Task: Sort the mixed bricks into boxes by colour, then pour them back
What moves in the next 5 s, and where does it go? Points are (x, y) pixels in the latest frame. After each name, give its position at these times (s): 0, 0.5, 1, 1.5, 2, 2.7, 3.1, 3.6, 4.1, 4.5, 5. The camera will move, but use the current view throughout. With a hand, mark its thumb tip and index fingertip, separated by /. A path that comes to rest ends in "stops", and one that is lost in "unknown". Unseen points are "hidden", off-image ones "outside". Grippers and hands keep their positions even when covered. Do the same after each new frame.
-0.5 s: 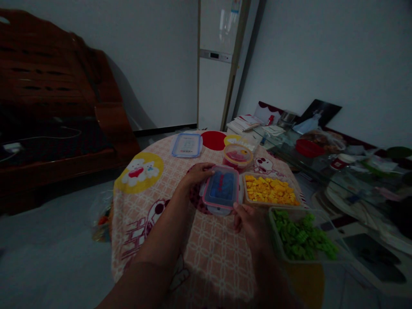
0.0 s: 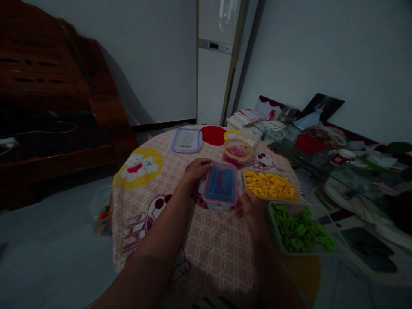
right hand: (240, 192)/(236, 198) (236, 193)/(239, 184) (231, 208)/(227, 191) (233, 205)/(227, 193) (233, 204)/(228, 195) stops

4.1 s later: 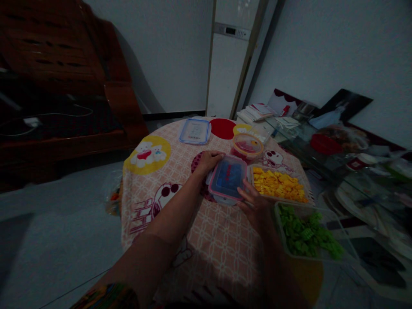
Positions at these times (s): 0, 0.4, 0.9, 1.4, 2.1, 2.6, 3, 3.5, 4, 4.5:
left hand: (223, 156)/(225, 156) (223, 157)/(226, 156) (224, 156)/(225, 157) (223, 156)/(225, 157) (222, 156)/(224, 158) (221, 156)/(223, 156) (223, 159)/(231, 153) (223, 158)/(230, 155) (222, 154)/(229, 153) (211, 151)/(220, 154)
right hand: (239, 201)/(236, 190) (238, 201)/(235, 189) (241, 201)/(236, 190) (239, 199)/(236, 189) (237, 198)/(244, 181) (238, 198)/(244, 180) (226, 201)/(240, 181) (227, 199)/(239, 181) (227, 200)/(239, 181) (237, 194)/(238, 184)

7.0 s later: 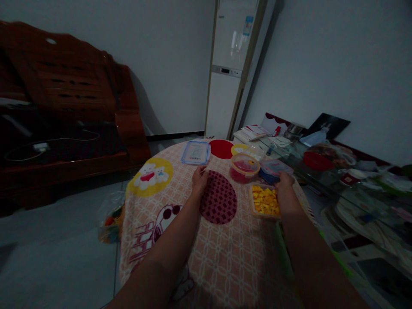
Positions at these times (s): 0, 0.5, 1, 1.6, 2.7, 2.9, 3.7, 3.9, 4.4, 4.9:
blue-rimmed lid with black calligraphy: (196, 153) (196, 153) (198, 168) (197, 182) (239, 198) (268, 234) (262, 247) (260, 246) stops
clear box of green bricks: (317, 252) (317, 252) (320, 253) (310, 253) (251, 243) stops
left hand: (206, 172)/(205, 166) (201, 168)/(202, 161) (199, 186)/(197, 184) (201, 196)/(201, 193) (194, 184)/(190, 193) (213, 194)/(203, 207) (228, 208)/(226, 202) (226, 207)/(225, 201) (225, 209)/(222, 203) (227, 212)/(223, 206)

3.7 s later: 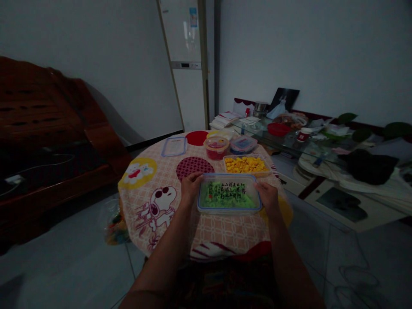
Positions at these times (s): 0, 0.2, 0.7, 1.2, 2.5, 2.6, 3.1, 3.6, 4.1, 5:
left hand: (204, 177)/(203, 174) (203, 177)/(203, 175) (202, 179)/(201, 176) (204, 180)/(202, 178) (206, 182)/(207, 179) (206, 181)/(207, 178) (207, 183)/(208, 178) (205, 183)/(205, 179) (204, 183)/(202, 182) (208, 181)/(213, 176)
right hand: (254, 183)/(254, 188) (254, 184)/(253, 190) (253, 185)/(252, 190) (253, 186)/(252, 185) (256, 184)/(255, 183) (256, 184)/(255, 183) (258, 186)/(258, 183) (257, 185)/(256, 184) (256, 186)/(256, 190) (249, 190)/(254, 188)

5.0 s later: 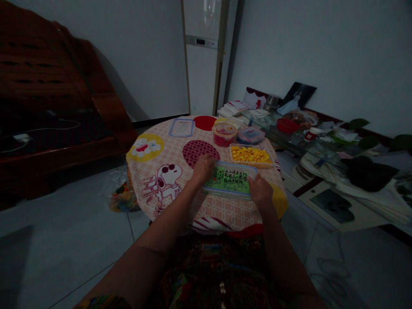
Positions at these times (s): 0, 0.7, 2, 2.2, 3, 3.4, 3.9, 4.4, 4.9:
left hand: (213, 164)/(218, 160) (231, 167)/(234, 164) (237, 168)/(236, 165) (237, 168)/(236, 164) (237, 167)/(236, 164) (228, 164)/(230, 164) (210, 165)/(213, 157) (207, 169)/(204, 168) (208, 169)/(205, 164)
right hand: (251, 177)/(255, 177) (231, 197)/(235, 180) (231, 194)/(234, 180) (231, 193)/(234, 180) (232, 195)/(235, 181) (252, 182)/(254, 174) (257, 181)/(255, 173) (257, 183)/(253, 182) (257, 182)/(256, 179)

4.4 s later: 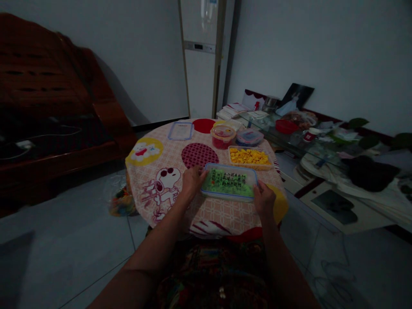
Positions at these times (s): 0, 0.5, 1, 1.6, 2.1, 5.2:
clear box of yellow bricks: (250, 157) (250, 157) (250, 157) (250, 157) (250, 157) (219, 183)
left hand: (206, 172)/(203, 171) (206, 172)/(204, 167) (201, 172)/(202, 174) (204, 176)/(201, 184) (203, 174)/(202, 181) (190, 179)/(195, 177)

